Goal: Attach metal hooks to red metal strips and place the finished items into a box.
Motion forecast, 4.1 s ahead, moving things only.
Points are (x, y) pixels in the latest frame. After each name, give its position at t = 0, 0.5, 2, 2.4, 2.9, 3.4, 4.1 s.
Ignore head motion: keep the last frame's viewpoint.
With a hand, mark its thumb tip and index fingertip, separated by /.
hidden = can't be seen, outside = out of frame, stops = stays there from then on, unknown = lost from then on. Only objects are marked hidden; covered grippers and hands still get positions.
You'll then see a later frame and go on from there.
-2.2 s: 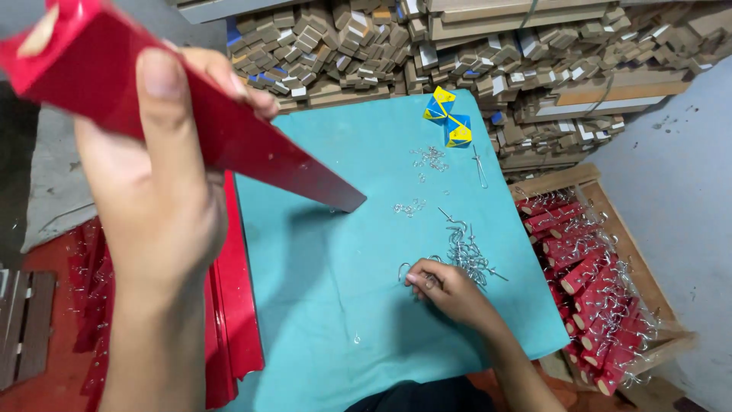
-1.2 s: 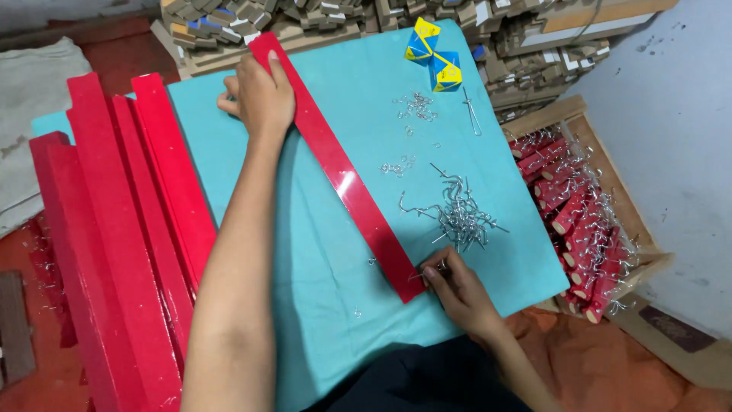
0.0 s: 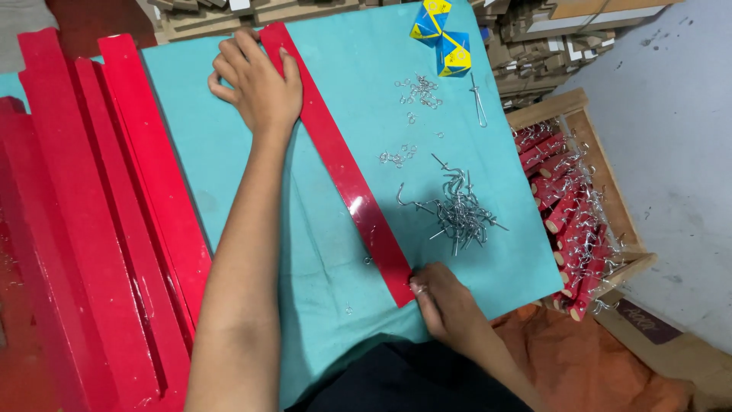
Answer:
metal hook: hidden hidden (385, 251) (391, 215) (399, 206) (394, 208) (392, 213)
left hand: (283, 56)/(254, 44) (283, 60)/(261, 44) (390, 274)/(359, 177) stops
right hand: (418, 288)/(412, 286) (411, 289)/(409, 289) (399, 250)/(383, 242) (381, 231)/(384, 217) (389, 220)/(387, 213) (384, 220)/(392, 217) (382, 223)/(386, 220)

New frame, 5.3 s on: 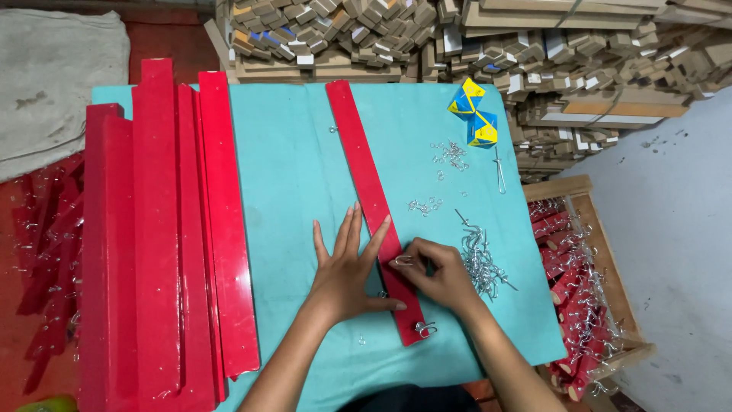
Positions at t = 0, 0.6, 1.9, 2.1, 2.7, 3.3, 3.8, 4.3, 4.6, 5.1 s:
metal hook: hidden hidden (409, 196) (404, 189) (399, 191) (399, 192) (396, 190) (387, 192) (383, 200) (381, 235)
left hand: (403, 310)/(388, 215) (402, 313)/(389, 216) (391, 203)/(396, 224) (388, 223)/(381, 191) (390, 246)/(373, 191) (391, 247)/(373, 192) (392, 246)/(374, 191) (389, 243)/(375, 191) (387, 247)/(366, 189) (413, 244)/(363, 177)
right hand: (397, 266)/(406, 266) (409, 280)/(411, 248) (407, 200)/(401, 192) (398, 191)/(393, 191) (394, 193)/(392, 193) (394, 192)/(392, 195) (394, 192)/(393, 193) (386, 196)/(387, 200) (382, 204)/(384, 204) (472, 239)/(471, 234)

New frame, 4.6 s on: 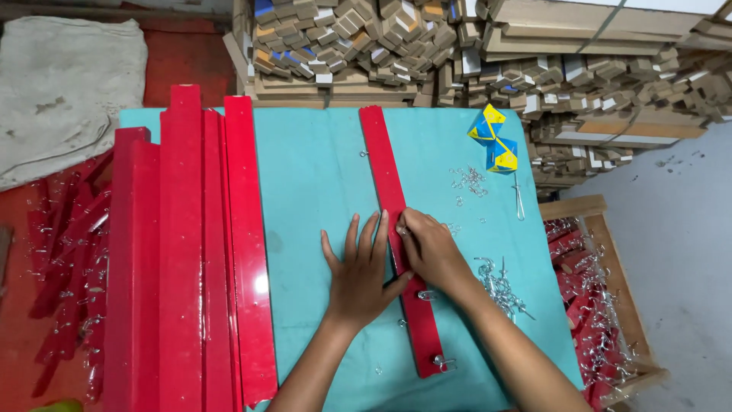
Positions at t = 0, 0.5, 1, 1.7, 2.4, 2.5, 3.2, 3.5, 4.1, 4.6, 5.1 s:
red strip: (398, 237) (398, 237) (395, 272) stops
metal hook: (403, 228) (401, 267) stops
metal hook: hidden (491, 267) (472, 228) (402, 192) (396, 198) stops
metal hook: hidden hidden hidden hidden hidden hidden hidden (475, 281) (470, 273) (440, 266) (441, 262)
left hand: (405, 274)/(386, 218) (432, 275)/(383, 206) (416, 313)/(387, 234) (415, 265)/(387, 203) (414, 269)/(381, 204) (412, 268)/(380, 204) (411, 271)/(396, 206) (410, 272)/(394, 207) (422, 285)/(418, 235) (440, 292)/(432, 275) (429, 279)/(422, 278)
right hand: (401, 231)/(403, 231) (491, 269)/(489, 263) (480, 224)/(484, 210) (406, 180)/(402, 172) (399, 192)/(392, 184) (402, 194)/(392, 185) (478, 284)/(470, 270) (475, 289)/(476, 282) (475, 286)/(479, 275) (449, 264)/(441, 260) (455, 267)/(450, 254)

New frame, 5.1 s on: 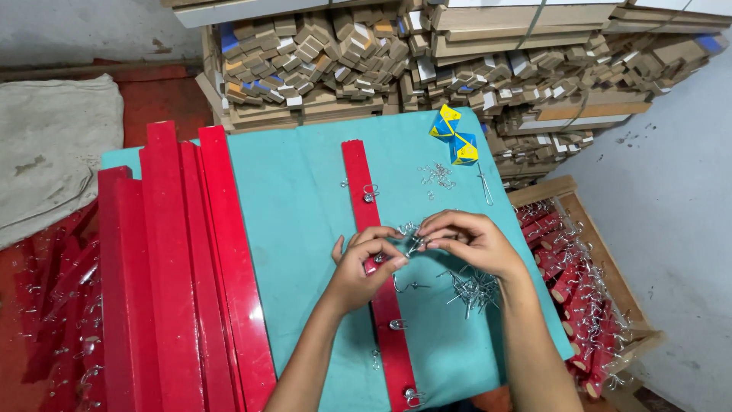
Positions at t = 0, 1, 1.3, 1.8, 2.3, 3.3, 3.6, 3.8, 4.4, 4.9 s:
red strip: (379, 275) (379, 275) (379, 275) (379, 275) (379, 275) (379, 275) (379, 275) (379, 275) (375, 267) (363, 267)
metal hook: (413, 397) hidden hidden hidden hidden hidden hidden hidden hidden outside
metal hook: (398, 325) (398, 325) (398, 325) (398, 325) (398, 325) (398, 325) (398, 325) (398, 325) (398, 325) (373, 346)
metal hook: (379, 259) (379, 259) (379, 259) (379, 259) (379, 259) (379, 259) (379, 259) (379, 259) (379, 259) (360, 267)
metal hook: (369, 195) (369, 195) (369, 195) (369, 195) (369, 195) (369, 195) (369, 195) (369, 195) (369, 195) (338, 191)
metal hook: (414, 243) (398, 153) (374, 139) (370, 141) (365, 143) (361, 144) (360, 146) (361, 147) (354, 143) (341, 138)
left hand: (406, 260)/(401, 262) (396, 244)/(374, 213) (409, 260)/(379, 218) (400, 261)/(379, 216) (395, 259)/(379, 217) (394, 263)/(380, 217) (394, 264)/(378, 215) (393, 263)/(378, 215) (390, 264)/(381, 213) (381, 270)/(363, 207)
right hand: (428, 246)/(421, 234) (393, 156)/(387, 160) (369, 139)/(367, 145) (372, 141)/(367, 147) (362, 145)/(370, 151) (357, 148)/(366, 151) (354, 148)/(365, 154) (356, 150)/(366, 154) (351, 148)/(359, 143) (403, 316)/(393, 308)

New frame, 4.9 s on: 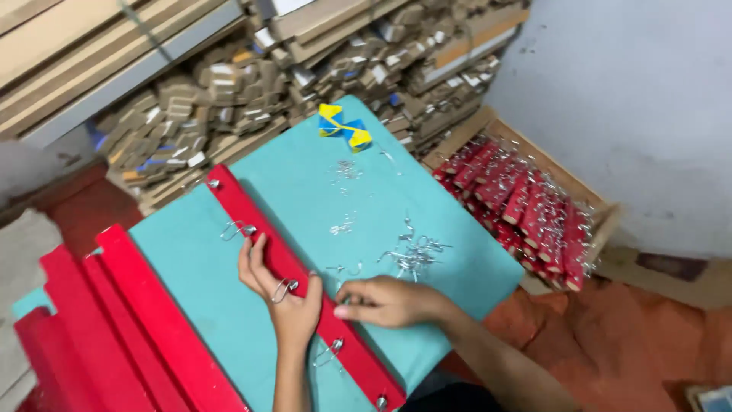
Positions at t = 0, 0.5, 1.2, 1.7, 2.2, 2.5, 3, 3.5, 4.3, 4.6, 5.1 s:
red strip: (297, 284) (512, 237) (548, 216) (554, 215) (538, 197) (538, 197) hidden hidden hidden hidden hidden
metal hook: (382, 403) (537, 389) hidden hidden hidden hidden hidden hidden hidden hidden hidden
metal hook: (331, 350) (513, 300) hidden hidden hidden hidden hidden hidden hidden hidden hidden
metal hook: (285, 288) (524, 221) hidden hidden hidden hidden hidden hidden hidden hidden hidden
metal hook: (239, 230) (524, 154) hidden hidden hidden hidden hidden hidden hidden hidden hidden
metal hook: (212, 184) (530, 108) hidden hidden hidden hidden hidden hidden hidden hidden hidden
pile of metal hooks: (414, 254) (414, 254) (414, 254) (414, 254) (414, 254) (414, 254) (384, 258) (398, 245) (398, 246) (400, 245) (392, 239)
left hand: (313, 280)/(263, 235) (533, 252)/(504, 187) (549, 224)/(544, 218) (549, 221)/(548, 220) (552, 194)/(549, 183) (447, 262)/(452, 242) (348, 371)/(331, 345) (355, 367)/(346, 351) (336, 301)/(340, 291) (324, 219)/(327, 206) (246, 321)/(222, 302)
right hand: (346, 312)/(340, 307) (507, 295)/(493, 272) (549, 219)/(541, 227) (562, 230)/(558, 235) (559, 200)/(545, 190) (487, 233)/(467, 214) (348, 296)/(347, 248) (380, 249)/(382, 247) (382, 251)/(381, 247) (383, 250)/(380, 247) (376, 241)/(373, 230)

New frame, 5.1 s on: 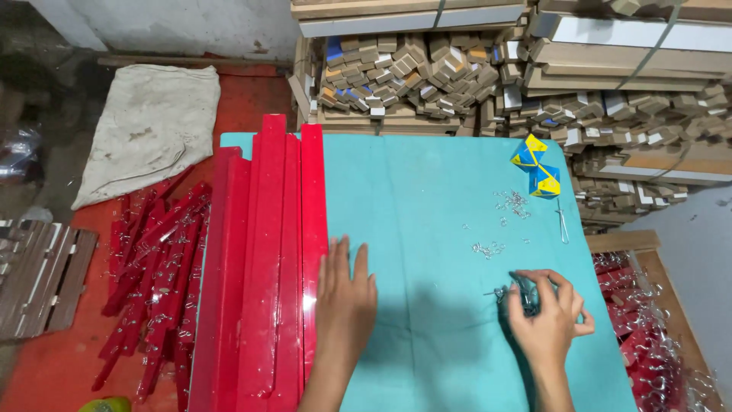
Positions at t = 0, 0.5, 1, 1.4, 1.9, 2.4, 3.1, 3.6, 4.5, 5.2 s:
red strip: (315, 250) (318, 254) (366, 255) (373, 254) (388, 263) (396, 264) (420, 266) (420, 260) stops
small screw eye: hidden hidden hidden hidden (477, 241) (476, 240) (428, 175) (426, 176) stops
left hand: (370, 275)/(362, 246) (314, 319)/(337, 258) (365, 311)/(384, 266) (377, 302)/(380, 261) (402, 301)/(378, 257) (410, 294)/(382, 248) (425, 284)/(416, 233) stops
right hand: (514, 290)/(516, 279) (482, 253)/(481, 242) (492, 246)/(492, 245) (493, 245)/(486, 242) (484, 245)/(479, 241) (476, 243)/(480, 235) (430, 173)/(430, 173) (428, 175)/(428, 180) (422, 179)/(416, 176) (427, 178)/(421, 173)

